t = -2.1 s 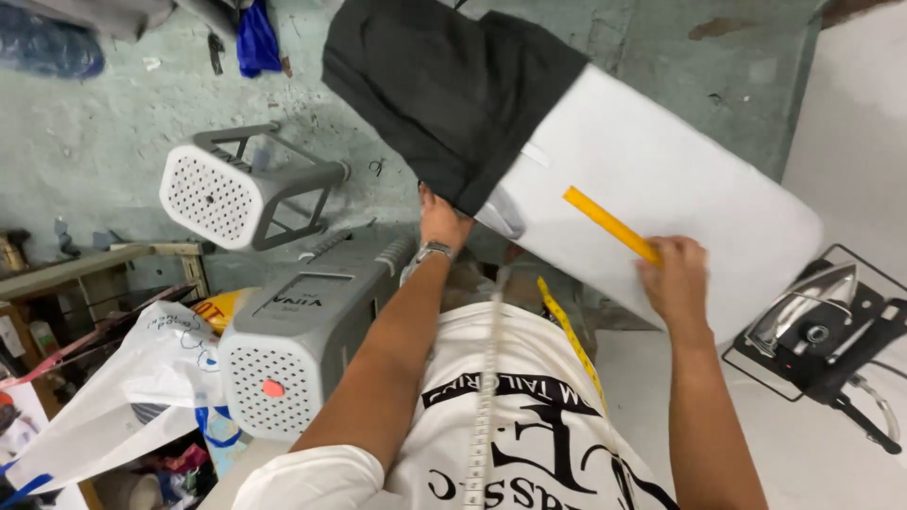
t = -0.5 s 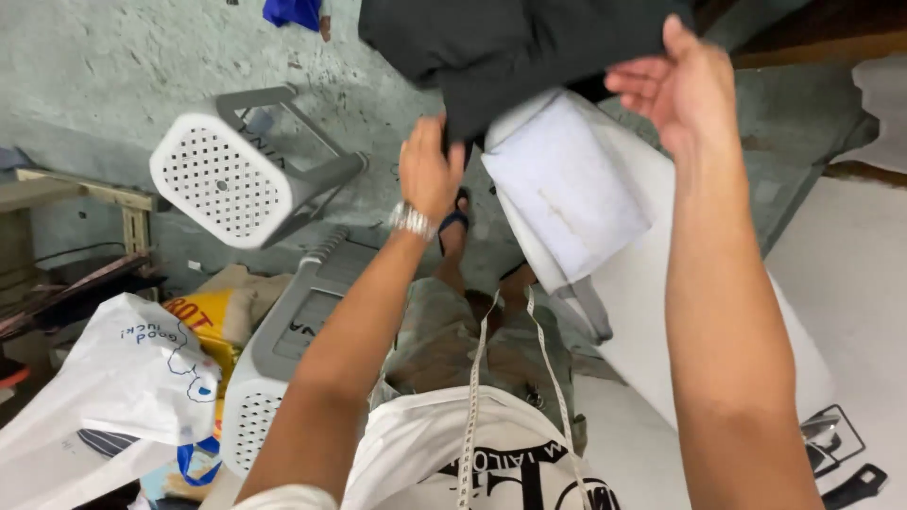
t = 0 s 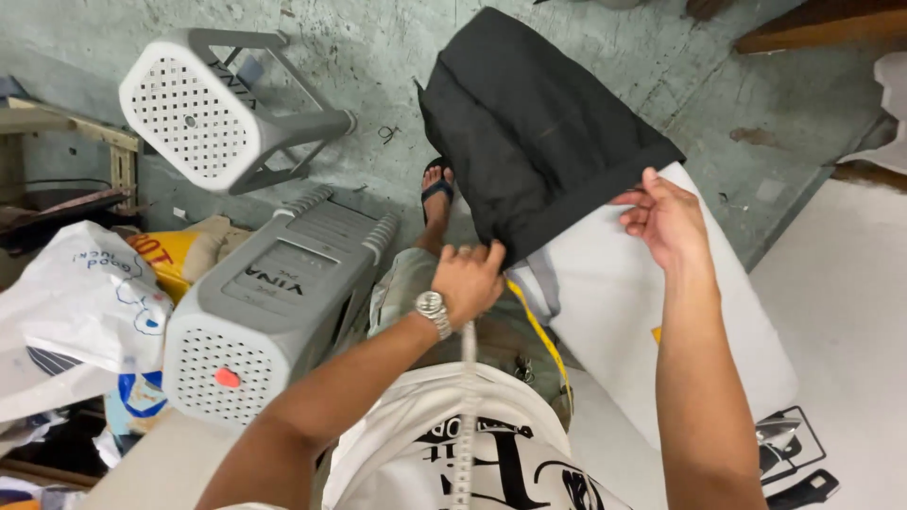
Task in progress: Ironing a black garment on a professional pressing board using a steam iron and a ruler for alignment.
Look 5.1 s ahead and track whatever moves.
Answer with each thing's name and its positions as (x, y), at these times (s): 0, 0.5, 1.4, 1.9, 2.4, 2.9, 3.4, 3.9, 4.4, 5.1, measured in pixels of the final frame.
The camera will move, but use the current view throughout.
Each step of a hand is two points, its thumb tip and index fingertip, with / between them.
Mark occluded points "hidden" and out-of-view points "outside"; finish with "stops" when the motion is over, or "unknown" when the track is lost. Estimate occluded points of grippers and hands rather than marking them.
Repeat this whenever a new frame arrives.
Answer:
black garment: (536, 130) (519, 116) (523, 103) (520, 112) (523, 105) (541, 95) (543, 106) (552, 114) (550, 121) (543, 119)
left hand: (506, 277)/(503, 241) (547, 234)/(554, 208) (496, 161)/(524, 129) (559, 168)/(558, 173) outside/(446, 3) (511, 118)/(532, 114) (524, 140)/(535, 130) (525, 161)/(536, 132) (511, 152)/(528, 126) (496, 149)/(512, 104)
right hand: (649, 167)/(639, 184) (585, 177)/(585, 186) (524, 182)/(556, 174) (574, 201)/(609, 170) (510, 183)/(576, 141) (511, 170)/(572, 132) (544, 196)/(582, 162) (539, 201)/(560, 164) stops

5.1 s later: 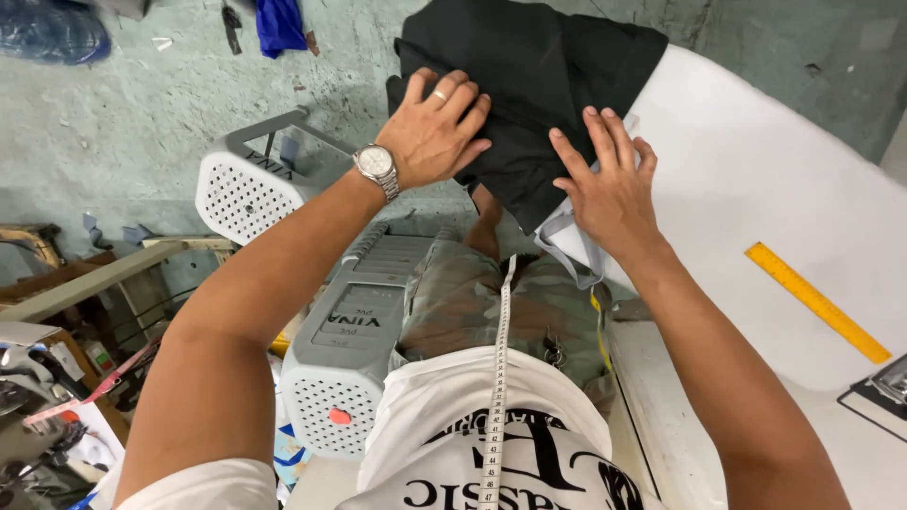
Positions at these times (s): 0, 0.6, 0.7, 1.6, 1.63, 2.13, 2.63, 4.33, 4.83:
steam iron: (893, 385) (893, 385) (893, 385) outside outside (626, 171) (585, 148) (514, 103) (524, 97)
left hand: (490, 142)/(487, 94) (473, 140)/(477, 92) (477, 143)/(481, 97) (484, 143)/(480, 94) (485, 144)/(480, 94) (490, 145)/(485, 97) (474, 129)/(473, 90) unknown
right hand: (554, 171)/(553, 132) (546, 176)/(552, 130) (558, 185)/(566, 138) outside outside (612, 167)/(655, 168) (555, 148)/(610, 148) (480, 110)/(547, 103) (509, 93)/(580, 108)

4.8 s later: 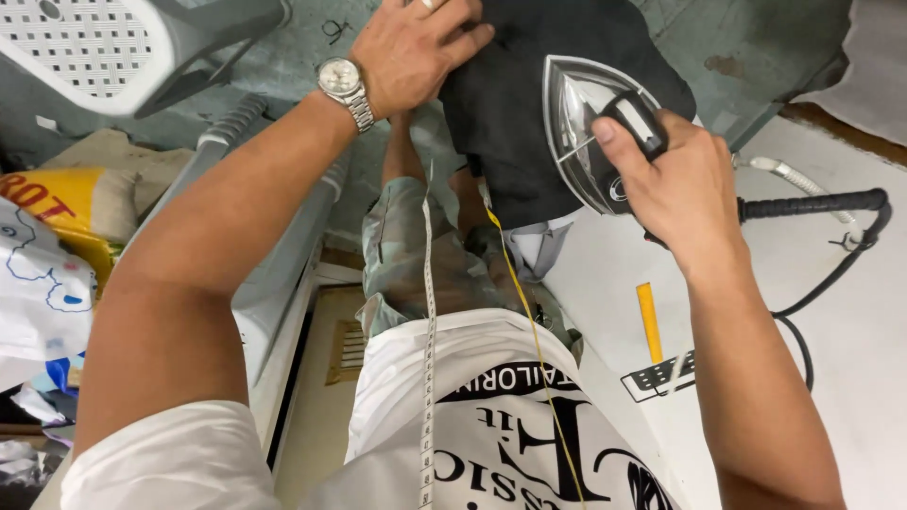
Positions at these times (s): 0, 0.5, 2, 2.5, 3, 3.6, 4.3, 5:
black garment: (546, 85) (546, 85) (546, 85) (546, 85) (494, 110) (494, 140) (537, 122) (563, 82)
steam iron: (612, 133) (622, 154) (682, 225) (755, 170) (700, 255) (595, 292) (645, 439) (625, 180)
left hand: (465, 43)/(491, 23) (406, 32)/(438, 3) unknown
right hand: (599, 119)/(643, 164) (552, 122)/(595, 132) (616, 198)/(623, 195) (655, 73)/(670, 64) (625, 116)/(647, 97) (528, 194)/(598, 166) (638, 231)/(678, 261) (542, 128)/(599, 145)

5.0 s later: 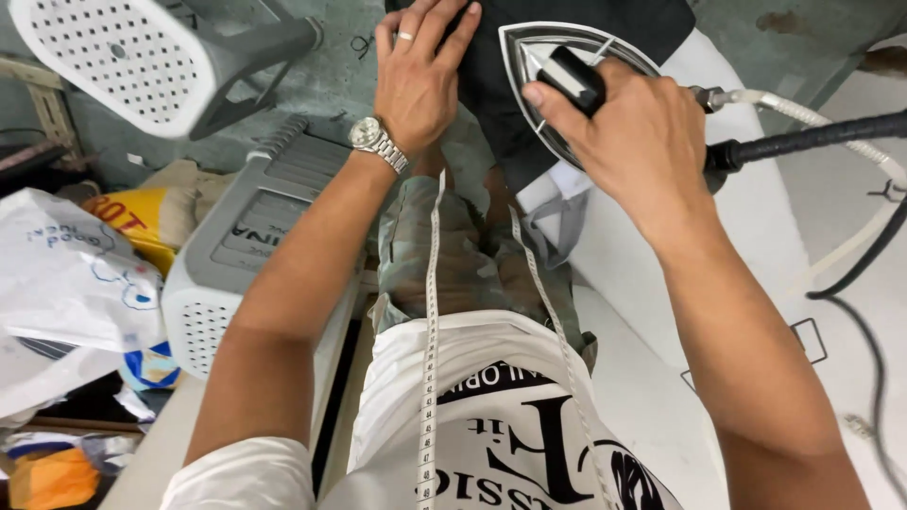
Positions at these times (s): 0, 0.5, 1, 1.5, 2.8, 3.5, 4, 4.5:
steam iron: (581, 88) (639, 173) (768, 501) (797, 403) (770, 385) (719, 348) (689, 327) (631, 146)
left hand: (447, 48)/(475, 1) (407, 54)/(416, 9) (541, 120)/(557, 74) (514, 130)/(515, 94) (498, 54)/outside (542, 103)/(571, 74) (528, 61)/(558, 44) (515, 53)/(576, 4)
right hand: (533, 83)/(603, 97) (565, 157)/(601, 177) (764, 444)/(730, 461) (804, 348)/(765, 351) (545, 113)/(618, 57) unknown

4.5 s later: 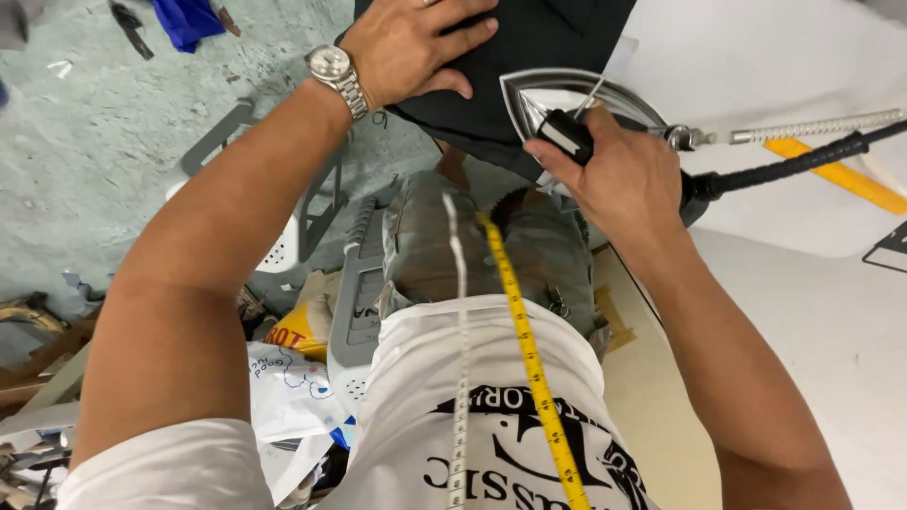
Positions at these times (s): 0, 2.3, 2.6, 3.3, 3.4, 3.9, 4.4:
black garment: (510, 57) (510, 57) (510, 57) (510, 57) (510, 57) (510, 57) (491, 53)
steam iron: (581, 130) (489, 79) (602, 142) (793, 249) (895, 305) outside outside
left hand: (472, 87)/(495, 19) (406, 170)/(350, 119) (498, 208)/(496, 181) (513, 106)/(491, 56) (525, 113)/(507, 62) (547, 206)/(540, 202) (534, 113)/(516, 103)
right hand: (534, 149)/(593, 129) (460, 30)/outside unknown

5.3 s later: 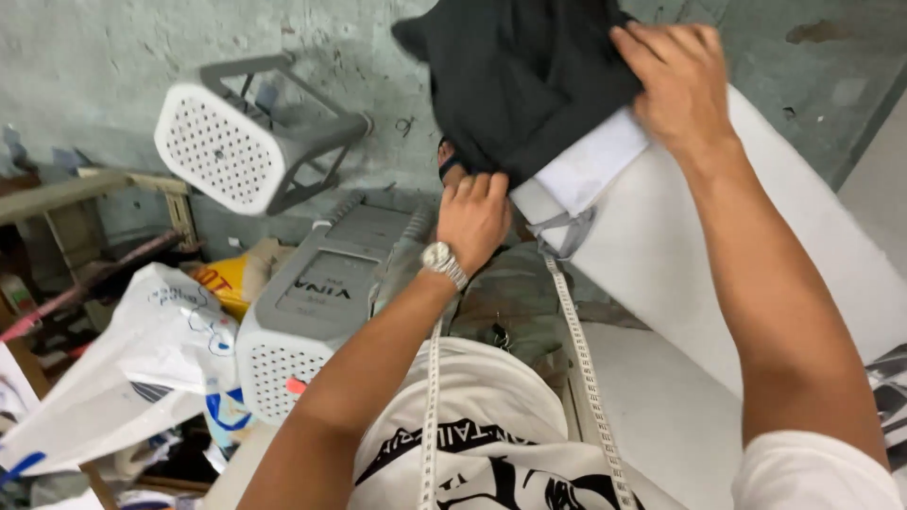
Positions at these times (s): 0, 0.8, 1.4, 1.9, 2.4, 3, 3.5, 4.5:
black garment: (527, 78) (559, 74) (540, 88) (556, 116) (533, 103) (540, 81) (542, 57) (527, 76)
steam iron: (890, 397) (890, 397) (890, 397) (890, 397) (890, 397) (890, 397) (890, 397) (882, 421)
left hand: (504, 205)/(499, 195) (445, 150)/(426, 142) (547, 193)/(552, 151) (574, 233)/(586, 187) (559, 233)/(576, 188) (436, 11)/(444, 7) (447, 36)/outside (489, 110)/(496, 66)
right hand: (650, 90)/(614, 35) (679, 116)/(647, 89) (559, 191)/(626, 95) (645, 86)/(708, 47) (592, 144)/(620, 135) (576, 145)/(601, 147) (532, 154)/(590, 102) outside

